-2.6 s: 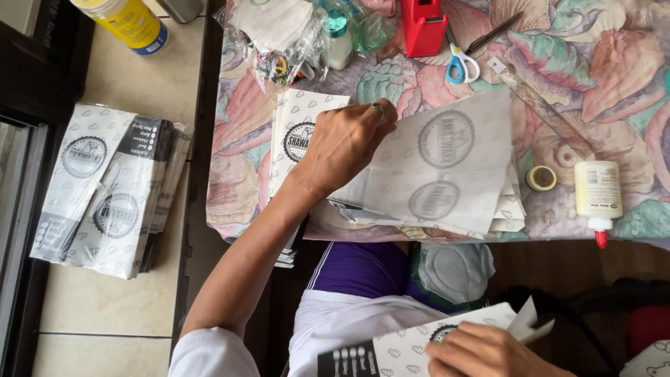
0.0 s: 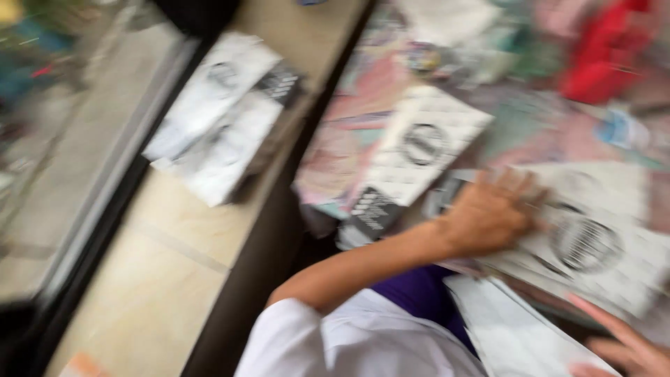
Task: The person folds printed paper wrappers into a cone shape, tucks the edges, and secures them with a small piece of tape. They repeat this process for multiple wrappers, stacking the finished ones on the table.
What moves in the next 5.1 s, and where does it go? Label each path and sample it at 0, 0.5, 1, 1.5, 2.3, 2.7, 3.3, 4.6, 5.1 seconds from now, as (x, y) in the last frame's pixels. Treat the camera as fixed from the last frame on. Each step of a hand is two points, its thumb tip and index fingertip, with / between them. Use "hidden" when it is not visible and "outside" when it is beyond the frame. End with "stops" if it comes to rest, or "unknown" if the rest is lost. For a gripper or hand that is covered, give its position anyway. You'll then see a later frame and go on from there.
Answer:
printed shawarma paper wrapper: (565, 237) (586, 234) (571, 236) (600, 211) (588, 235) (625, 235) stops
bunch of printed paper wrappers: hidden (544, 351) (583, 346) (605, 312) outside (578, 336) (564, 300) (543, 318) (541, 300)
left hand: (544, 231)/(550, 193) (533, 221)/(553, 194) (534, 207)/(532, 201) (551, 204)/(536, 203) (546, 212)/(533, 203) (529, 291)/(520, 280) (533, 279)/(521, 270) (546, 288)/(529, 268) (516, 275)/(514, 268)

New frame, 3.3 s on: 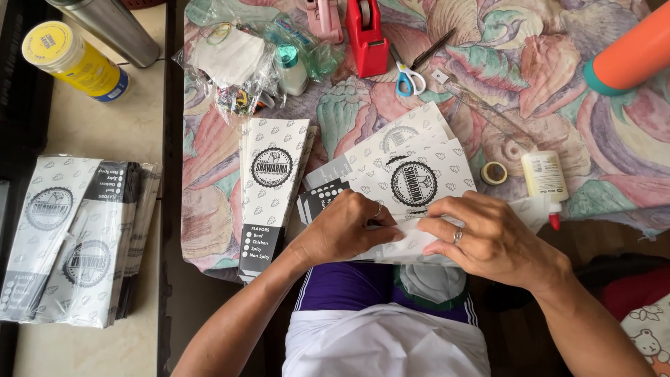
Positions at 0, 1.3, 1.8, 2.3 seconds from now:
bunch of printed paper wrappers: (424, 241) (417, 265) (412, 250) (404, 246)
left hand: (400, 237)/(391, 233) (400, 242)/(393, 230) (391, 239)/(388, 234) (385, 225)/(358, 223)
right hand: (422, 245)/(425, 226) (423, 258)/(438, 256) (420, 244)/(416, 232) (419, 235)/(434, 251)

